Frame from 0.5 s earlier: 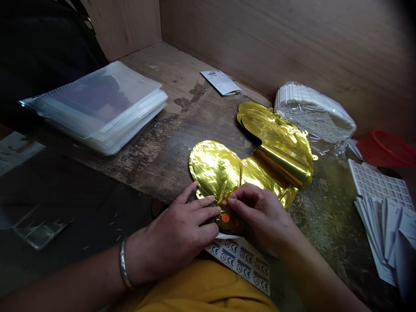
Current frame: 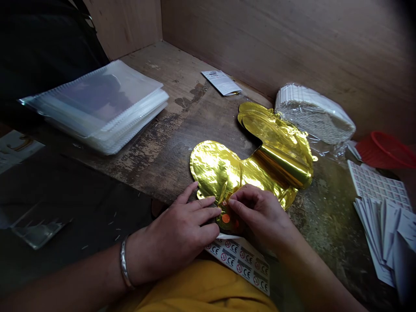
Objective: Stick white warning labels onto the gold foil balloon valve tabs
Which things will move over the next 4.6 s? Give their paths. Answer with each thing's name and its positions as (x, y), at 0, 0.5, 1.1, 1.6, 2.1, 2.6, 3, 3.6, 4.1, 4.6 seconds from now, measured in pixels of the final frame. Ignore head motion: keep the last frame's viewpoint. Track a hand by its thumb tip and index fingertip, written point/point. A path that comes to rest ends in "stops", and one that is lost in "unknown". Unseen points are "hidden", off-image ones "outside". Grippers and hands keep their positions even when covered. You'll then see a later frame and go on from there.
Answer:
sheet of CE warning labels: (240, 261) (241, 261) (244, 261) (229, 262) (241, 261) (249, 258) (248, 255) (245, 253) (241, 241) (228, 253)
gold foil balloon: (239, 177) (240, 177) (240, 178) (243, 180) (243, 174) (242, 170) (245, 171) (277, 136) (280, 139) (280, 139)
gold foil balloon: hidden hidden hidden hidden hidden (224, 217) (224, 216) (239, 185) (244, 180) (244, 180)
left hand: (214, 233)/(215, 233) (216, 229)/(214, 233) (213, 234)/(213, 236) (200, 245)/(201, 248) (209, 242)/(209, 244) (221, 239)/(220, 232) (217, 236)/(222, 233) (213, 232)/(218, 234) (228, 222)/(222, 223) (232, 228)/(224, 239)
right hand: (227, 200)/(231, 209) (227, 202)/(230, 207) (258, 194)/(256, 190) (229, 227)/(225, 209) (243, 196)/(241, 200) (241, 198)/(240, 195) (247, 182)/(247, 194) (314, 126)/(312, 129) (266, 234)/(266, 245) (243, 232)/(237, 222)

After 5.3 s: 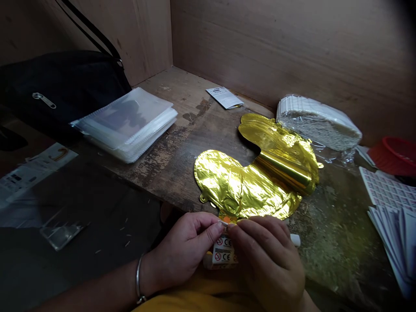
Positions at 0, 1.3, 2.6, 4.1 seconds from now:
sheet of CE warning labels: (224, 249) (221, 246) (220, 241) (219, 241)
small CE warning label: (225, 225) (223, 220) (230, 207) (226, 207)
left hand: (228, 224)/(224, 245) (221, 220)/(232, 235) (214, 236)/(214, 237) (218, 238)/(214, 237)
right hand: (239, 236)/(229, 232) (235, 231)/(227, 226) (234, 205)/(232, 213) (231, 205)/(243, 189)

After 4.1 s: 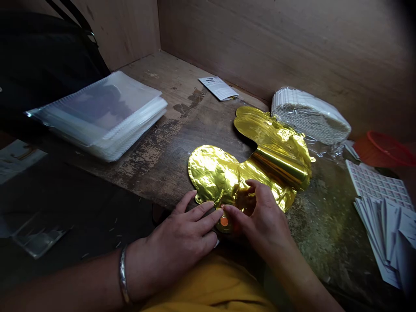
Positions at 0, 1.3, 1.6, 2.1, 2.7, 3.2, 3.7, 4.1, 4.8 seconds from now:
sheet of CE warning labels: (216, 244) (219, 251) (223, 250) (231, 247) (233, 249) (228, 246) (227, 245) (234, 250) (236, 243)
gold foil balloon: (237, 179) (242, 181) (243, 181) (243, 176) (242, 174) (243, 173) (273, 137) (282, 141) (282, 141)
gold foil balloon: hidden hidden hidden hidden hidden (231, 219) (239, 186) (244, 184) (244, 184)
left hand: (214, 240)/(211, 240) (203, 245)/(211, 248) (204, 242)/(211, 244) (222, 243)/(222, 241) (231, 247)/(228, 239) (225, 243)/(224, 242) (219, 239)/(230, 241) (221, 226)/(220, 232) (210, 219)/(213, 213)
right hand: (228, 204)/(240, 187) (228, 224)/(226, 217) (235, 211)/(231, 214) (233, 222)/(235, 200) (241, 192)/(244, 207) (253, 196)/(244, 194) (303, 134)/(306, 133) (252, 249)/(245, 231) (297, 236)/(293, 220)

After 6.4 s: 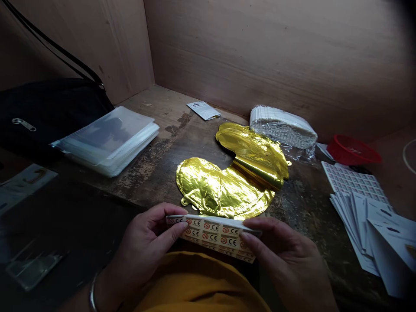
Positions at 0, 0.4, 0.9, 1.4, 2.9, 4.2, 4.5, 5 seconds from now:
sheet of CE warning labels: (214, 236) (213, 224) (205, 243) (207, 261) (194, 266) (195, 271) stops
left hand: (189, 221)/(187, 217) (183, 222)/(181, 229) (178, 212)/(174, 215) (209, 237)/(207, 243) (211, 239)/(208, 249) (206, 246)/(207, 252) (207, 244)/(206, 250) (204, 245)/(215, 236)
right hand: (242, 235)/(242, 230) (250, 232)/(251, 238) (238, 229)/(236, 236) (224, 236)/(220, 230) (223, 247)/(212, 239) (221, 241)/(213, 231) (220, 255)/(212, 237) (219, 242)/(217, 247)

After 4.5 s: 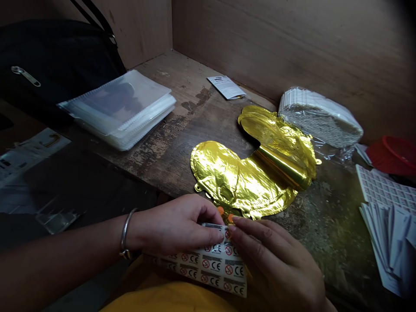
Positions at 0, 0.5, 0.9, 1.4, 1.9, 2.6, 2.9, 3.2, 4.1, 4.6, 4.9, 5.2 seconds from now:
sheet of CE warning labels: (208, 263) (209, 264) (221, 251) (220, 251) (221, 252) (205, 247) (205, 248) (205, 248) (204, 248) (204, 246) (203, 244) (196, 245)
small CE warning label: hidden hidden hidden hidden (235, 229) (230, 194) (224, 196) (224, 196) (222, 196) (222, 198) (224, 198) hidden
left hand: (224, 239)/(221, 244) (220, 239)/(232, 230) (229, 242)/(236, 234) (229, 230)/(228, 236) (226, 230)/(232, 227) (211, 221)/(208, 225) (212, 223)/(207, 227) (212, 224)/(208, 226) (213, 223)/(208, 226) (213, 225)/(210, 225) (207, 222)/(203, 223) (195, 217)/(193, 223)
right hand: (237, 252)/(231, 232) (239, 239)/(237, 245) (239, 221)/(238, 227) (258, 216)/(256, 219) (247, 231)/(244, 236) (235, 191)/(236, 198) (228, 194)/(230, 202) (228, 193)/(229, 202) (226, 195)/(226, 202) (229, 195)/(236, 191) (243, 187)/(243, 187) (230, 212)/(227, 200)

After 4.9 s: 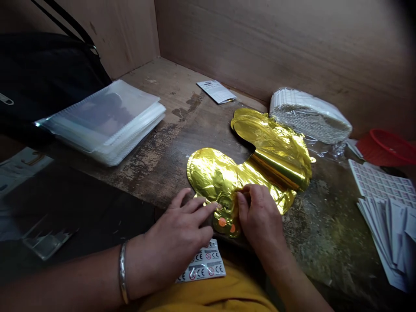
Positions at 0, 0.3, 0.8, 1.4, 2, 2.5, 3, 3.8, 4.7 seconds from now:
sheet of CE warning labels: (203, 263) (195, 268) (198, 268) (203, 261) (216, 244) (224, 255) (221, 256) (225, 248) (216, 254)
gold foil balloon: (236, 181) (241, 183) (245, 186) (245, 183) (244, 177) (244, 174) (242, 175) (274, 142) (279, 146)
left hand: (206, 236)/(202, 238) (193, 235)/(191, 242) (203, 235)/(203, 241) (208, 230)/(209, 234) (206, 228)/(205, 235) (210, 239)/(208, 243) (221, 241)/(225, 234) (215, 233)/(226, 240) (206, 237)/(210, 235)
right hand: (241, 195)/(241, 194) (230, 224)/(225, 211) (229, 222)/(223, 218) (237, 216)/(225, 214) (234, 200)/(241, 214) (238, 187)/(247, 206) (235, 190)/(238, 202) (290, 138)/(288, 146) (240, 239)/(235, 237)

